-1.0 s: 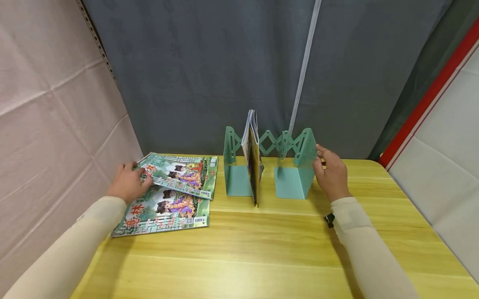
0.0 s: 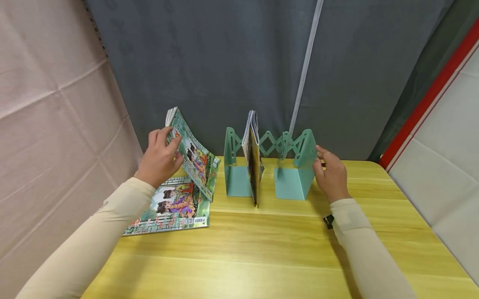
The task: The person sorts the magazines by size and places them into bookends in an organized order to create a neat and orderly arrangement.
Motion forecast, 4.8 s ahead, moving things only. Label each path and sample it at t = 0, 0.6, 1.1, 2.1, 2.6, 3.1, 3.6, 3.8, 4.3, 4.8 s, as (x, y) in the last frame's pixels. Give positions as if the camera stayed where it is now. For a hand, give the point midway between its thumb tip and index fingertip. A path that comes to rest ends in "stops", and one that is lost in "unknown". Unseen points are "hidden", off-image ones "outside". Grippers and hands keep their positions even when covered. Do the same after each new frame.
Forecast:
green illustrated magazine: (192, 155) (202, 155) (204, 153) (205, 150) (206, 149) (203, 152) (204, 155) (206, 155) (204, 159) (195, 166)
left hand: (176, 144) (195, 138) (192, 132) (190, 133) (188, 134) (184, 136) (190, 142) (190, 143) (185, 147) (167, 156)

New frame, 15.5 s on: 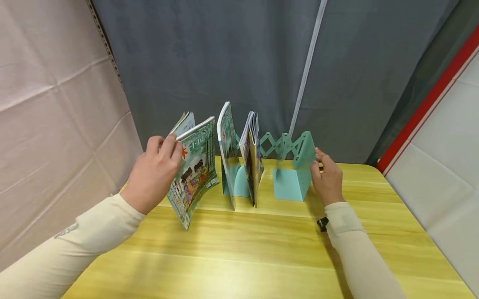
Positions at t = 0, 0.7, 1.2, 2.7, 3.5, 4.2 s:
left hand: (172, 149) (177, 158) (179, 162) (169, 161) (169, 162) (166, 165)

